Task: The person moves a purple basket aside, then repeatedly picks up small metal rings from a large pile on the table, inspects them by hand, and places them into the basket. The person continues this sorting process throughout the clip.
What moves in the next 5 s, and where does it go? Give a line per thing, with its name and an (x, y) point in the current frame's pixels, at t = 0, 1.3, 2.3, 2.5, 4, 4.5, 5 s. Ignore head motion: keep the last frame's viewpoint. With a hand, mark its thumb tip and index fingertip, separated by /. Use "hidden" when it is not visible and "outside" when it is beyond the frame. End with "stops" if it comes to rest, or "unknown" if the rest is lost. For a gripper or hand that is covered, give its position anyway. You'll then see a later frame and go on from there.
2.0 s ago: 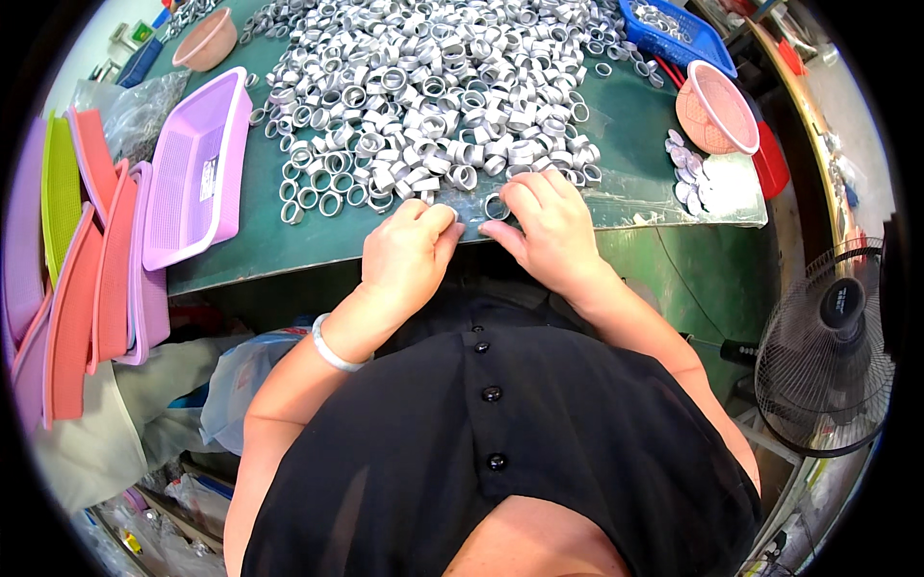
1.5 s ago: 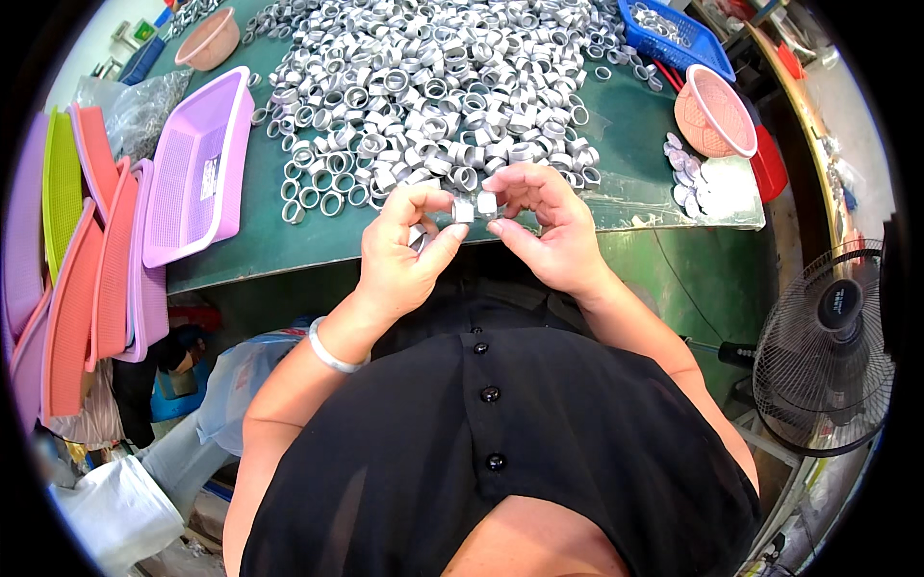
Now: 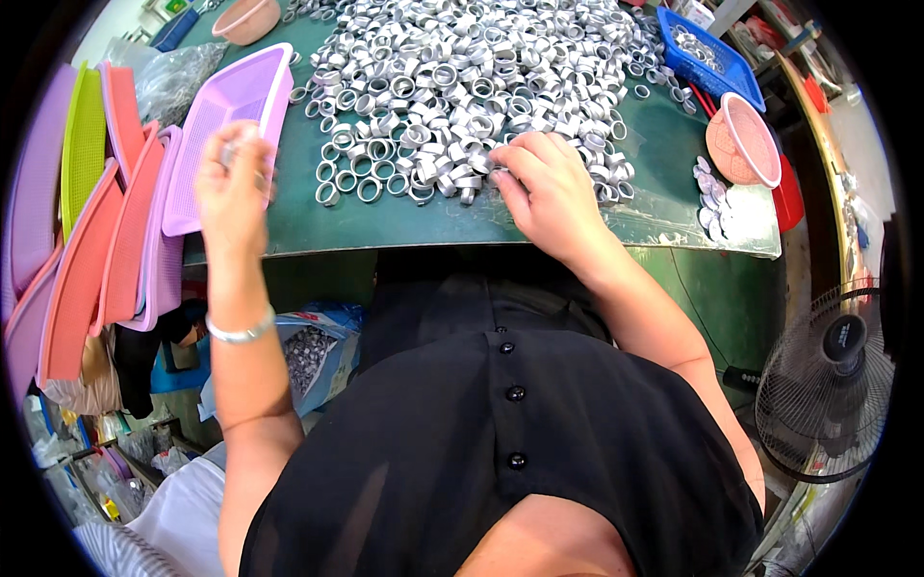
small silver metal ring: hidden (473, 175) (461, 211) (457, 241) hidden hidden hidden
small silver metal ring: (498, 170) (506, 181) (505, 190) (469, 230) hidden hidden hidden
small silver metal ring: hidden hidden hidden hidden (460, 205) (453, 206) (435, 210)
small silver metal ring: hidden hidden hidden hidden (478, 207) (488, 198) (683, 34)
left hand: (254, 132)/(258, 128) (472, 195)/(472, 182) (438, 166)/(478, 190) (430, 186)/(471, 205) (452, 219)/(453, 216) (446, 214)/(456, 187) (430, 219)/(439, 192)
right hand: (500, 181)/(500, 162) (515, 204)/(510, 163) (517, 186)/(501, 190) (485, 228)/(480, 194) (487, 222)/(477, 193) (504, 211)/(487, 182) (681, 29)/(683, 13)

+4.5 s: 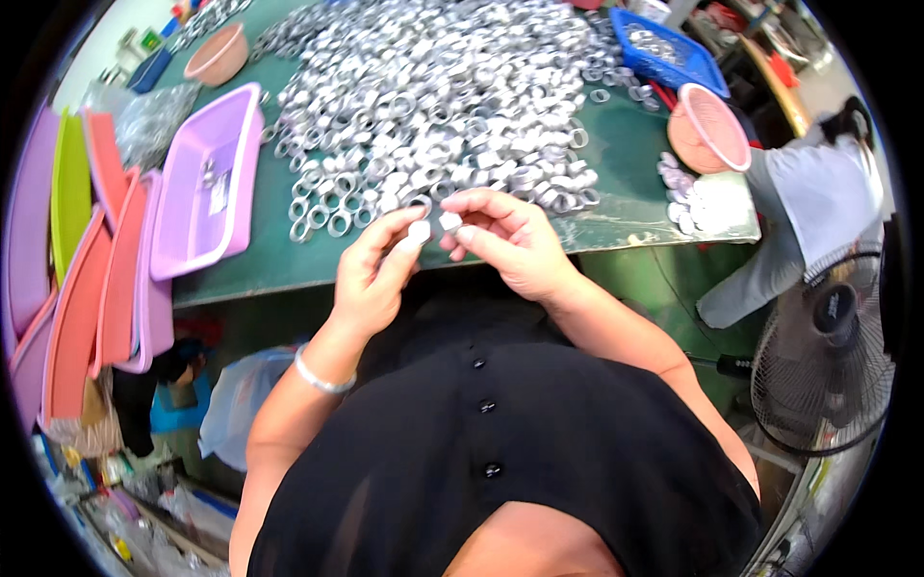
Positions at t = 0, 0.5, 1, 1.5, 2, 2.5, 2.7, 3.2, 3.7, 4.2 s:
small silver metal ring: hidden hidden hidden hidden hidden (401, 262) (405, 263) (344, 281) (194, 241) (193, 244)
small silver metal ring: (419, 231) (402, 237) (406, 239) (427, 231) (425, 228) (417, 226) (425, 235) (345, 239) hidden hidden
small silver metal ring: (450, 221) (636, 32) hidden hidden hidden hidden hidden hidden hidden hidden
small silver metal ring: hidden hidden (462, 198) (450, 219) (442, 223) (446, 224) (446, 230) hidden hidden hidden
left hand: (412, 240)/(420, 212) (397, 246)/(404, 219) (401, 246)/(409, 222) (421, 242)/(428, 215) (419, 237)/(426, 211) (394, 214)/(425, 234) (400, 226)/(430, 233) (341, 234)/(360, 222) (171, 197)/(164, 182) (401, 219)/(392, 186)
right hand: (466, 231)/(448, 205) (634, 28)/(636, 11) (487, 215)/(481, 209) (457, 214)/(444, 210) (452, 237)/(439, 208) (468, 210)/(448, 221) (461, 222)/(445, 222) (452, 261)/(438, 241) (452, 245)/(444, 228) (430, 242)/(443, 231)

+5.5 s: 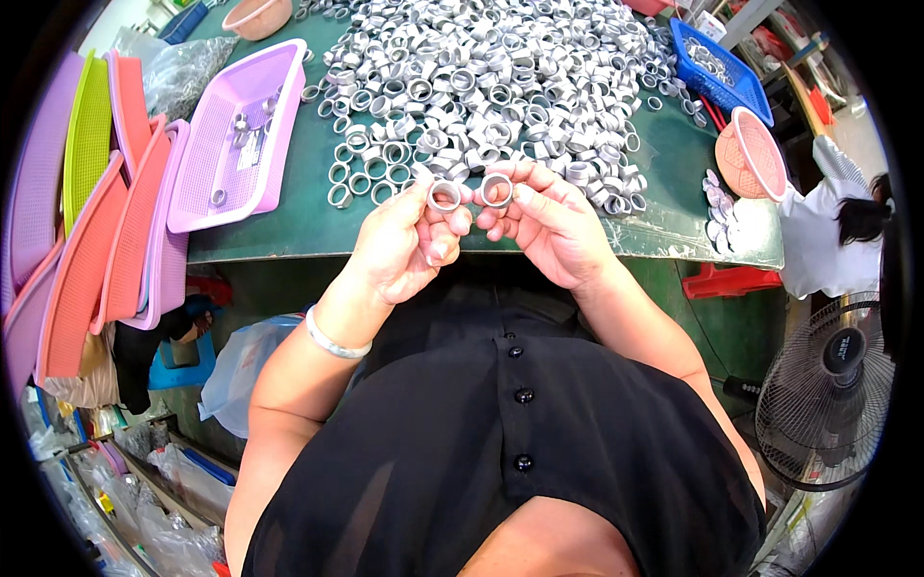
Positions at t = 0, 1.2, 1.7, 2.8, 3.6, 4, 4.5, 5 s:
small silver metal ring: (445, 196) hidden (408, 220) hidden (403, 236) (422, 265) (436, 259) (401, 266)
small silver metal ring: (497, 190) hidden hidden hidden hidden (424, 243) (439, 239) (402, 252)
small silver metal ring: hidden (418, 187) (451, 199) (398, 207) (437, 212) (443, 209) (453, 209) hidden
small silver metal ring: hidden (448, 185) (471, 200) hidden hidden hidden hidden hidden
small silver metal ring: hidden hidden hidden hidden (454, 207) (475, 205) (473, 204) (399, 229)
left hand: (416, 173)/(461, 196) (410, 201)/(410, 192) (442, 214)/(434, 174) (395, 219)/(396, 189) (433, 228)/(434, 194) (419, 192)/(445, 217) (429, 200)/(456, 203) (387, 208)/(417, 210)
right hand: (520, 189)/(494, 170) (456, 204)/(454, 194) (465, 221)/(473, 185) (515, 173)/(496, 148) (460, 227)/(452, 193) (494, 181)/(466, 183) (487, 197)/(477, 172) (473, 247)/(461, 206)

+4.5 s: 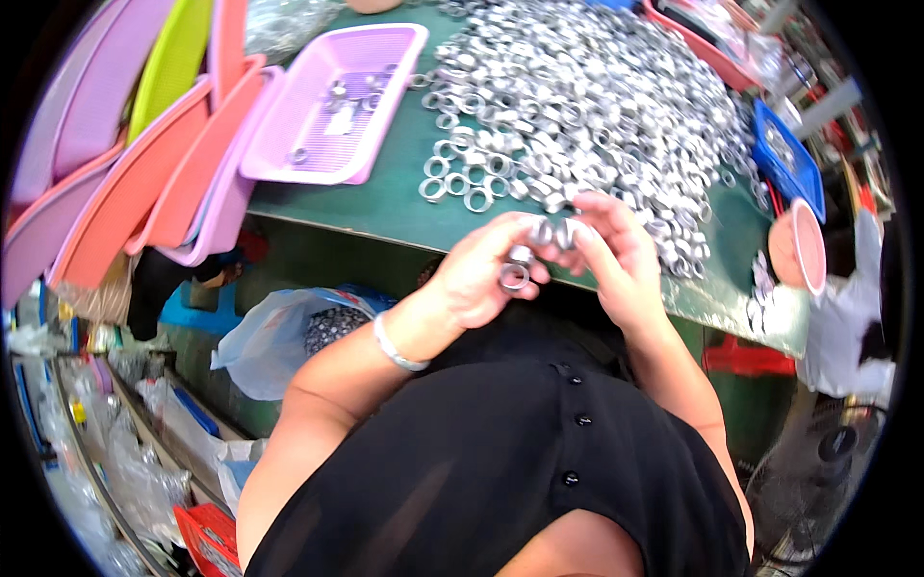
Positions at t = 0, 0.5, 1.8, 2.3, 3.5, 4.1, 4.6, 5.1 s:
small silver metal ring: (514, 276) (480, 274) (446, 254) (454, 262) hidden hidden hidden hidden
small silver metal ring: (521, 257) (485, 260) (448, 237) (458, 244) hidden hidden hidden hidden
small silver metal ring: (564, 234) (487, 238) (441, 215) (452, 223) hidden hidden hidden hidden
small silver metal ring: hidden hidden hidden hidden (492, 222) (550, 236) (550, 241) (514, 204)
small silver metal ring: hidden hidden hidden hidden (558, 242) (571, 243) (590, 248) (577, 232)
left hand: (522, 218)/(545, 228) (481, 215)/(508, 225) (416, 196)/(463, 191) (427, 205)/(474, 196) (494, 231)/(492, 208) (546, 246)/(550, 224) (536, 215)/(566, 233) (546, 210)/(546, 197)
right hand: (580, 231)/(574, 205) (552, 273)/(554, 232) (562, 263)/(563, 242) (558, 263)/(562, 245) (559, 257)/(565, 238) (581, 255)/(579, 218) (604, 245)/(591, 231) (584, 214)/(580, 191)

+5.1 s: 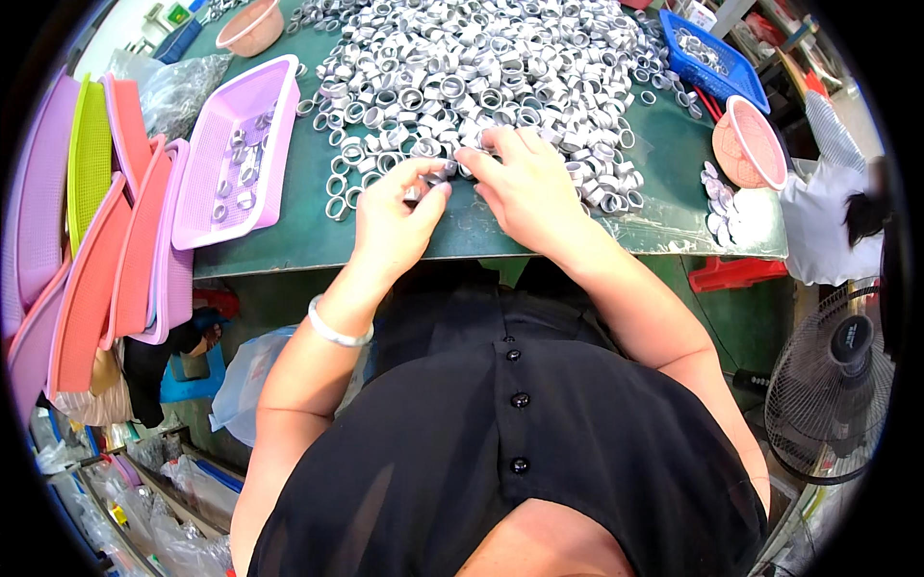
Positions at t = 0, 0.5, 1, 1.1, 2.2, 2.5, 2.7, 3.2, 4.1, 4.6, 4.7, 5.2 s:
small silver metal ring: (413, 193) (416, 192) (420, 191) (422, 195) (448, 238) (467, 249) (421, 244) hidden hidden hidden hidden hidden
small silver metal ring: (476, 202) (457, 191) (435, 179) (437, 180) (456, 220) (437, 222) (424, 223) hidden hidden hidden hidden hidden
small silver metal ring: (445, 170) (440, 163) (454, 167) (456, 171) (462, 189) (460, 215) hidden hidden hidden hidden hidden hidden
small silver metal ring: (466, 167) (467, 164) (477, 169) (479, 173) (505, 184) (477, 206) (419, 193) hidden hidden hidden hidden hidden
small silver metal ring: hidden hidden hidden hidden hidden hidden hidden hidden (468, 182) (473, 192) (471, 191) (481, 204)
small silver metal ring: hidden hidden hidden hidden hidden hidden hidden hidden (489, 184) (494, 194) (496, 193) (503, 199)
left hand: (446, 188)/(443, 176) (444, 180)/(434, 169) (460, 186)/(451, 161) (463, 189)/(454, 158) (433, 166)/(474, 201) (448, 191)/(483, 198) (402, 183)/(430, 189) (282, 142)/(273, 118) (470, 208)/(455, 177) (464, 193)/(476, 186) (447, 176)/(473, 195) (458, 193)/(477, 198)
right hand: (487, 180)/(474, 158) (474, 174)/(464, 154) (479, 180)/(470, 141) (480, 187)/(470, 144) (527, 154)/(498, 193) (473, 220)/(472, 197) (478, 201)/(472, 175) (490, 189)/(490, 171) (495, 207)/(496, 179) (511, 193)/(496, 193) (513, 183)/(499, 201) (522, 185)/(501, 205)

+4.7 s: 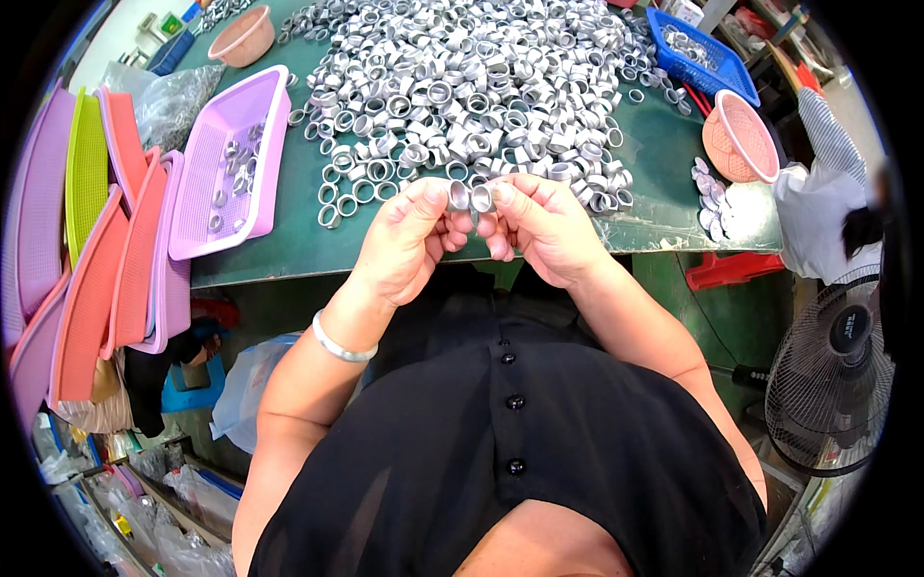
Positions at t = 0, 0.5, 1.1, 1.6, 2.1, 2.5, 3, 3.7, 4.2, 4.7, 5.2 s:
small silver metal ring: (458, 196) (468, 209) hidden hidden (436, 220) (445, 246) (397, 248) hidden hidden hidden hidden
small silver metal ring: (482, 198) (489, 203) hidden hidden hidden (451, 229) (411, 229) hidden hidden hidden hidden
small silver metal ring: hidden hidden (478, 186) (473, 193) (472, 196) (468, 201) (397, 209) hidden hidden hidden hidden
small silver metal ring: hidden hidden hidden hidden hidden hidden hidden (404, 174) (442, 190) (449, 190) (445, 204)
small silver metal ring: hidden hidden hidden hidden hidden hidden hidden (489, 137) (468, 188) (474, 189) (475, 196)
left hand: (433, 182)/(459, 200) (445, 199)/(465, 203) (477, 210)/(473, 192) (473, 212)/(466, 206) (474, 203)/(473, 193) (445, 183)/(473, 210) (394, 202)/(407, 187) (405, 210)/(408, 188) (443, 208)/(443, 190) (446, 197)/(449, 187) (422, 185)/(449, 207)
right hand: (499, 187)/(486, 205) (508, 189)/(488, 209) (510, 208)/(511, 202) (514, 204)/(514, 194) (506, 205)/(497, 190) (515, 183)/(499, 202) (488, 207)/(484, 192) (496, 143)/(487, 137) (483, 198)/(464, 170) (485, 196)/(466, 181) (488, 190)/(473, 199)

